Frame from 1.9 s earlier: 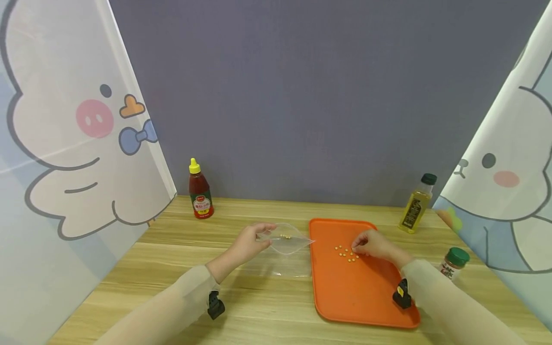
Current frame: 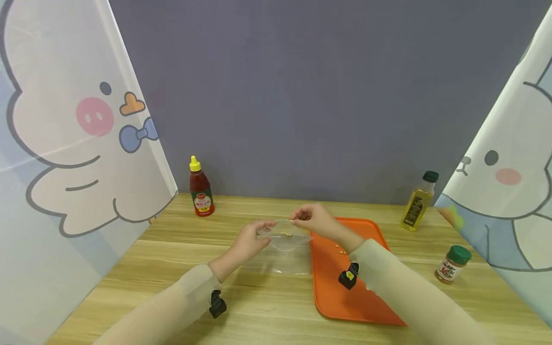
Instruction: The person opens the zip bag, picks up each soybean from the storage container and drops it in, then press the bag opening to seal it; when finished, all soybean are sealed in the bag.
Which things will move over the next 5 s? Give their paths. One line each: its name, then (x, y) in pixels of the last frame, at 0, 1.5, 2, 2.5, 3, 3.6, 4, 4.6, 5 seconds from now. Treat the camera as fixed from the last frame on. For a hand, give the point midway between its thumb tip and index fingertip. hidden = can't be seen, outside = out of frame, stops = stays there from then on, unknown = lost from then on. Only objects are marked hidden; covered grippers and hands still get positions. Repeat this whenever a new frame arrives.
yellow soybean: (358, 255) (358, 255) (358, 255) (358, 255) (358, 255) (358, 256) (359, 255) (356, 241) (351, 229)
right hand: (291, 226) (330, 228) (346, 236) (359, 250) (362, 261) (360, 261) (361, 260) (358, 247) (354, 234)

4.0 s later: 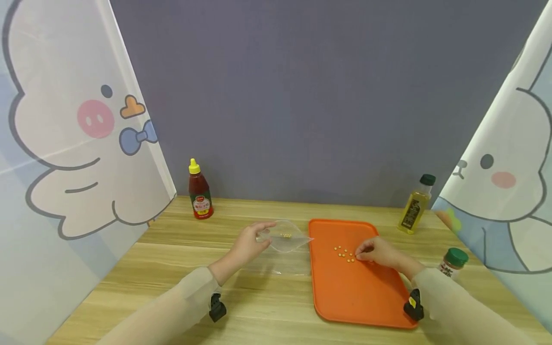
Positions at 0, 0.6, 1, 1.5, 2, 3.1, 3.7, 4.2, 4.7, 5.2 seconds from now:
yellow soybean: (357, 257) (354, 243) (350, 232) (333, 222) (308, 220) (288, 222) hidden hidden hidden hidden
right hand: (359, 262) (357, 249) (352, 236) (334, 225) (308, 225) (286, 226) (306, 223) (328, 230) (338, 244) (340, 251)

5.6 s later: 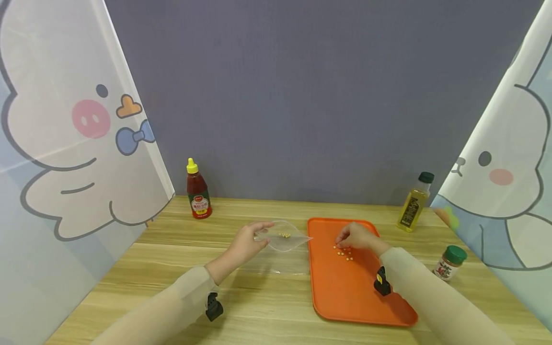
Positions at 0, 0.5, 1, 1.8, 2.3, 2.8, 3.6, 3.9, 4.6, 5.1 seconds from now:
yellow soybean: (337, 245) (338, 240) (332, 228) (298, 223) (281, 228) (285, 226) hidden hidden hidden hidden
right hand: (340, 251) (341, 246) (334, 232) (297, 227) (279, 231) (284, 230) (319, 234) (330, 243) (335, 253) (335, 252)

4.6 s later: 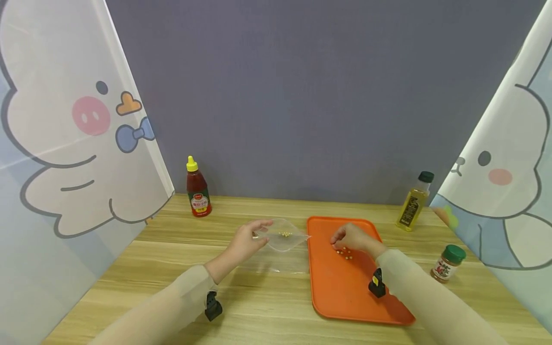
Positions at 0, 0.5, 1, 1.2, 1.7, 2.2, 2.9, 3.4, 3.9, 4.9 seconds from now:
yellow soybean: (333, 244) (332, 244) (323, 226) (316, 222) (291, 225) (283, 233) (282, 236) hidden hidden hidden
right hand: (335, 252) (335, 250) (324, 230) (315, 226) (290, 230) (283, 238) (282, 241) (291, 232) (320, 231) (347, 253)

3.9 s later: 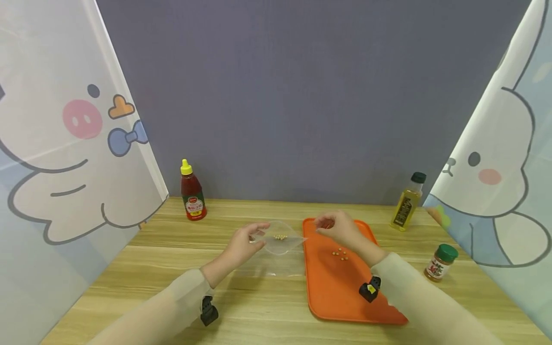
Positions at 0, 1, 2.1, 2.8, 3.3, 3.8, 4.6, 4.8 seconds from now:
yellow soybean: (340, 249) (340, 248) (340, 238) (324, 222) (295, 223) (280, 235) (279, 243) hidden
right hand: (315, 232) (343, 254) (341, 242) (324, 226) (295, 228) (277, 240) (277, 248) (281, 243)

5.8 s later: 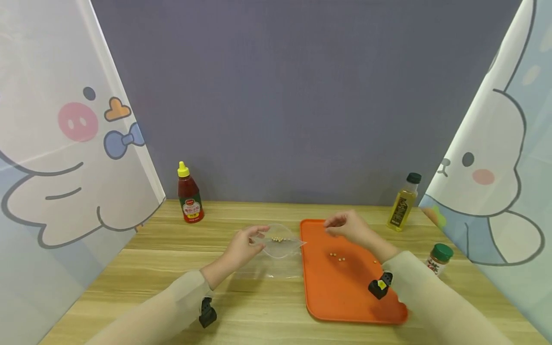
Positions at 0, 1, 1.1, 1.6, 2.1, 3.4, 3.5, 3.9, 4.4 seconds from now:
yellow soybean: (375, 262) (375, 262) (375, 262) (374, 260) (370, 259) (367, 250) (365, 246) (349, 236) (322, 228)
right hand: (326, 233) (375, 257) (378, 261) (379, 265) (375, 267) (371, 255) (368, 252) (351, 241) (322, 233)

